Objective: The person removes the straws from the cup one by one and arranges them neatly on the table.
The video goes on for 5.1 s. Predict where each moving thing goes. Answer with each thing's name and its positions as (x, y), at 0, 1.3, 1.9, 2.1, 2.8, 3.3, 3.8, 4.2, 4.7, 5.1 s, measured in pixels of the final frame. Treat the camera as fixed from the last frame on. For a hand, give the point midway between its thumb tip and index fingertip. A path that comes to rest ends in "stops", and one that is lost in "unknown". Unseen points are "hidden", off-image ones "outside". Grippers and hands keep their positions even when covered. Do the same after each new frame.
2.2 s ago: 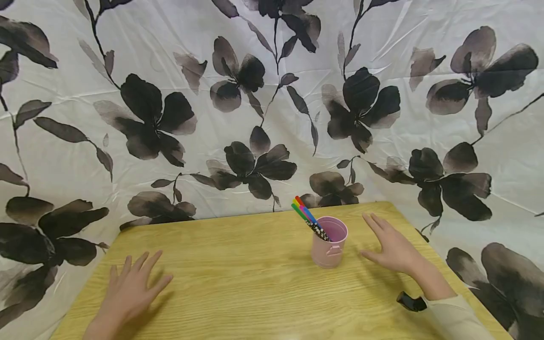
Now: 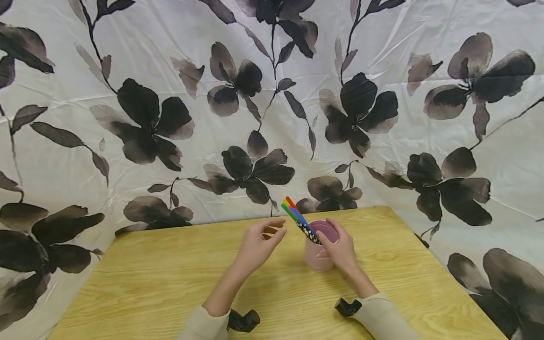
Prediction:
pink straw: (305, 227) (301, 224) (270, 185) (254, 164) (246, 204) (257, 230) (264, 245) (268, 252) stops
left hand: (277, 225) (281, 205) (240, 156) (226, 131) (236, 163) (250, 196) (256, 213) (260, 222) (263, 226) (264, 225)

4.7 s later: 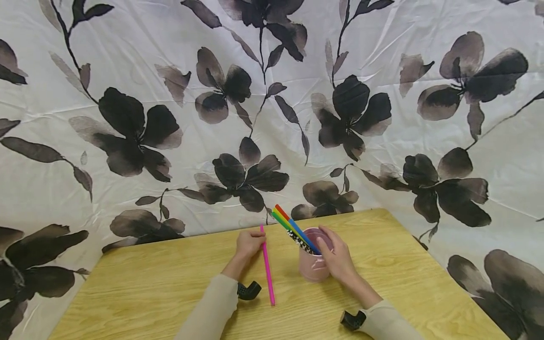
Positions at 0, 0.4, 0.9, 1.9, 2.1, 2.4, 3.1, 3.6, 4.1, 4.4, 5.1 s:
left hand: (258, 234) (259, 233) (261, 234) (261, 235) (262, 235) (261, 235) (262, 236) (264, 236) (261, 236) (261, 235) (271, 227)

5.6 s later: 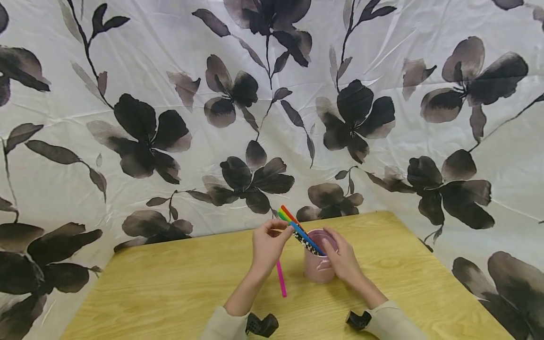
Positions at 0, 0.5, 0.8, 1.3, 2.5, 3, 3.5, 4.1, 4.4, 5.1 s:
green straw: (298, 234) (299, 235) (288, 224) (249, 195) (246, 247) (253, 261) (257, 264) (260, 265) (262, 265) (264, 264)
left hand: (283, 224) (283, 221) (269, 210) (224, 182) (242, 214) (247, 228) (250, 234) (252, 235) (254, 235) (258, 236)

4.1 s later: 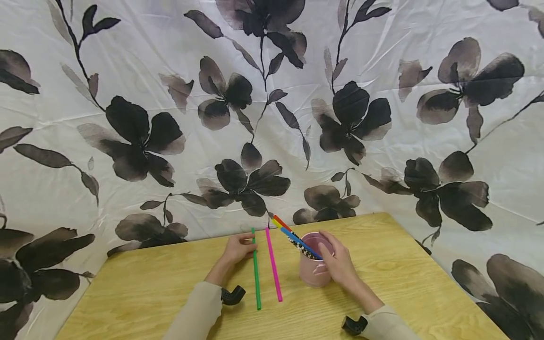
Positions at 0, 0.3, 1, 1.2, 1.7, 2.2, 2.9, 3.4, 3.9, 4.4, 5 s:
left hand: (248, 239) (250, 239) (254, 240) (255, 240) (254, 241) (254, 240) (254, 241) (249, 241) (246, 242) (264, 233) (280, 233)

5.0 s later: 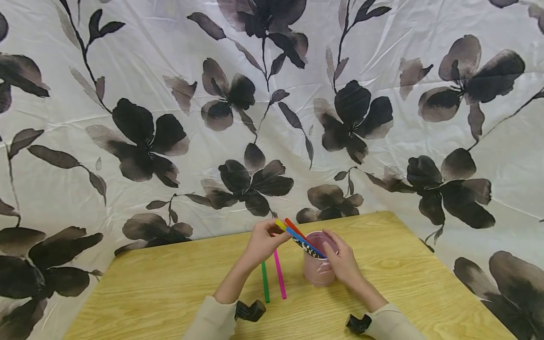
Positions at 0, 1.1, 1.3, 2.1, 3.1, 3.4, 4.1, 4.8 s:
yellow straw: (298, 239) (272, 209) (253, 196) (234, 214) (242, 249) (243, 257) (246, 267) (250, 270)
left hand: (283, 231) (253, 195) (236, 183) (218, 183) (233, 219) (234, 226) (238, 240) (244, 243)

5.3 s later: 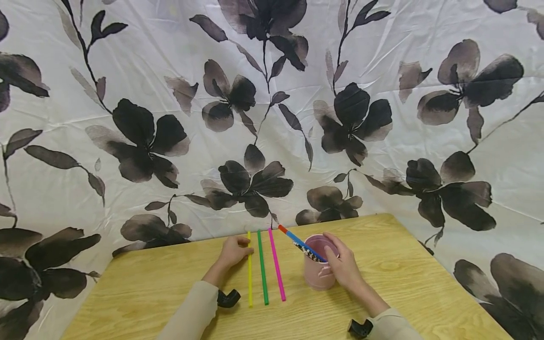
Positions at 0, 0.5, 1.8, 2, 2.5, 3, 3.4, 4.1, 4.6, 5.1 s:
left hand: (245, 244) (245, 244) (245, 245) (245, 246) (245, 248) (245, 248) (242, 247) (262, 235) (283, 233) (276, 224)

